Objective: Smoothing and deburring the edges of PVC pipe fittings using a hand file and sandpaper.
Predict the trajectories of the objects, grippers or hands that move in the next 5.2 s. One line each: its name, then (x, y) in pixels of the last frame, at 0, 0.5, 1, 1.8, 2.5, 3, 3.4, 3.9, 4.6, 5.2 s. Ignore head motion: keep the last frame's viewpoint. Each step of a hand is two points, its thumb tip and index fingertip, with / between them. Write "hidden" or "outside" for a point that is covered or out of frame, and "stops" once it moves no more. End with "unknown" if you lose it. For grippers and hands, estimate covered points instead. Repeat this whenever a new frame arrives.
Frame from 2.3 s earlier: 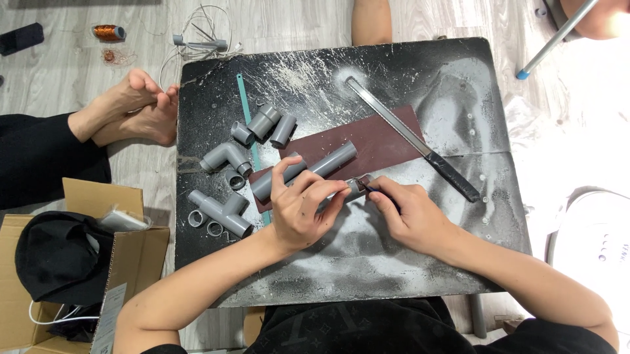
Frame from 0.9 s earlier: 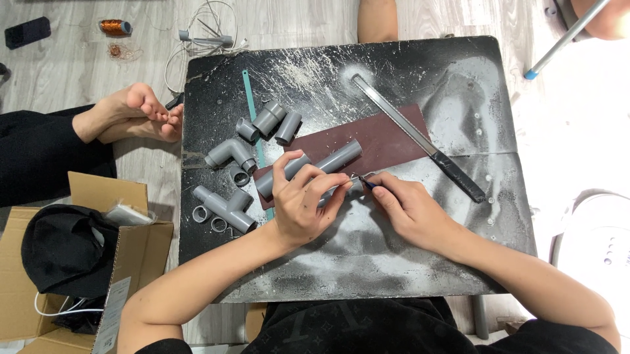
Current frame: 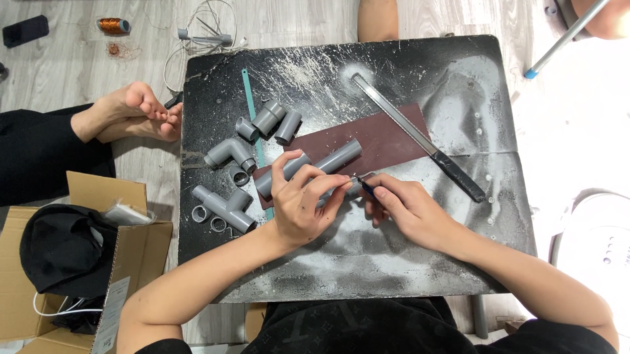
blue-handled cutting pliers: (372, 190) (372, 191) (371, 190) (372, 188) (372, 187) (373, 186) (375, 187) (387, 179) (407, 169) (407, 169)
small thin metal wire piece: (354, 178) (355, 178) (354, 179) (353, 177) (353, 178) (353, 177) (351, 177) (358, 177) (378, 174) (370, 174)
left hand: (347, 179)/(346, 178) (347, 179)/(346, 178) (346, 179)/(345, 178) (345, 178)/(345, 177) (348, 178)/(345, 177) (347, 176)/(344, 175) (347, 176)/(343, 173) (350, 175)/(349, 171) (363, 189)/(374, 172) (357, 183)/(364, 168)
right hand: (379, 184)/(360, 197) (378, 185)/(366, 204) (379, 187)/(362, 199) (378, 187)/(361, 195) (377, 186)/(363, 196) (378, 186)/(363, 194) (379, 184)/(365, 196) (382, 180)/(375, 171) (607, 133)/outside (494, 198)/(510, 182)

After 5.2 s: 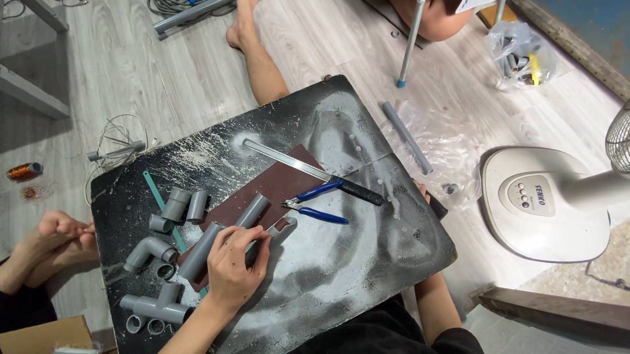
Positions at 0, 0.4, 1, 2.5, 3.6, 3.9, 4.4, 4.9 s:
black smartphone with photo lock screen: (436, 206) (445, 201) (462, 192) (458, 177) (453, 175) (455, 174) (461, 179) (460, 177)
right hand: (419, 196)/(426, 178) (415, 198)/(421, 183) (486, 190)/(472, 173) (435, 206)/(466, 167) (426, 214)/(463, 162) (430, 213)/(464, 163) (441, 194)/(466, 169) (467, 202)/(462, 165)

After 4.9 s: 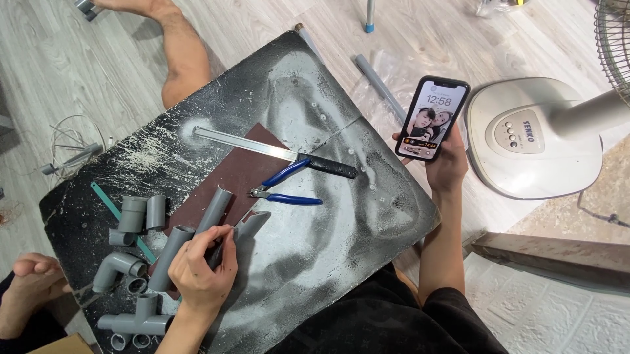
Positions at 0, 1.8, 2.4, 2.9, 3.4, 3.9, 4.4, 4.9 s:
blue-handled cutting pliers: (281, 187) (281, 187) (284, 196) (274, 184) (253, 219) (246, 234) stops
small thin metal wire piece: (237, 224) (220, 243) (214, 250) (207, 252) (200, 255) (193, 258) (192, 258) (195, 254)
left hand: (229, 232)/(211, 227) (211, 250)/(207, 244) (209, 258)/(203, 256) (214, 265)/(213, 260) (197, 260)/(195, 264) (187, 261)/(182, 273) (188, 256)/(178, 271) (192, 251)/(177, 263)
right hand: (441, 145)/(431, 104) (337, 152)/(324, 133) (304, 217)/(272, 163) (282, 202)/(269, 167) (248, 230)/(236, 215) (237, 248)/(228, 226) (243, 247)/(235, 227) (240, 243)/(236, 229)

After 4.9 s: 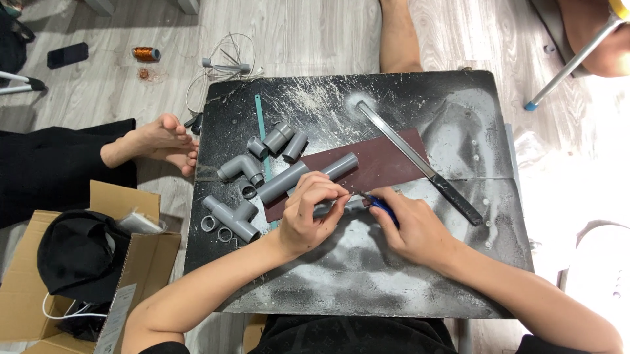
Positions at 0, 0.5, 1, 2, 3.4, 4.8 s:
blue-handled cutting pliers: (380, 205) (381, 203) (383, 205) (408, 199) (400, 200) (380, 212)
gray PVC pipe with notched end: (343, 206) (342, 207) (347, 214) (364, 229) (352, 211) (352, 211)
left hand: (348, 190)/(338, 191) (346, 188)/(334, 191) (349, 188)/(337, 192) (361, 208)/(359, 198) (360, 203)/(358, 199) (341, 200)/(342, 199)
right hand: (372, 209)/(369, 196) (373, 210)/(371, 193) (375, 210)/(371, 198) (395, 204)/(400, 186) (390, 206)/(394, 190) (395, 214)/(375, 203)

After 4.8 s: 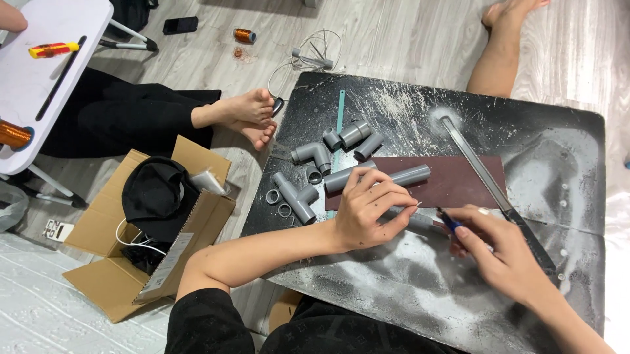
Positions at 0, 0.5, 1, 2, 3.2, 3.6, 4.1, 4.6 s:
blue-handled cutting pliers: (455, 226) (447, 221) (489, 210) (501, 178) (508, 181) (514, 178) (504, 176) (496, 193)
left hand: (411, 205)/(413, 204) (419, 205)/(416, 206) (408, 204)/(408, 204) (336, 260)/(335, 255) (367, 228)/(373, 223) (365, 229)/(368, 227) (369, 238)/(376, 237) (430, 238)/(438, 245)
right hand: (462, 233)/(441, 217) (455, 227)/(433, 207) (483, 211)/(472, 188) (494, 175)/(495, 146) (502, 179)/(501, 156) (504, 180)/(505, 157) (484, 181)/(491, 159) (495, 196)/(480, 170)

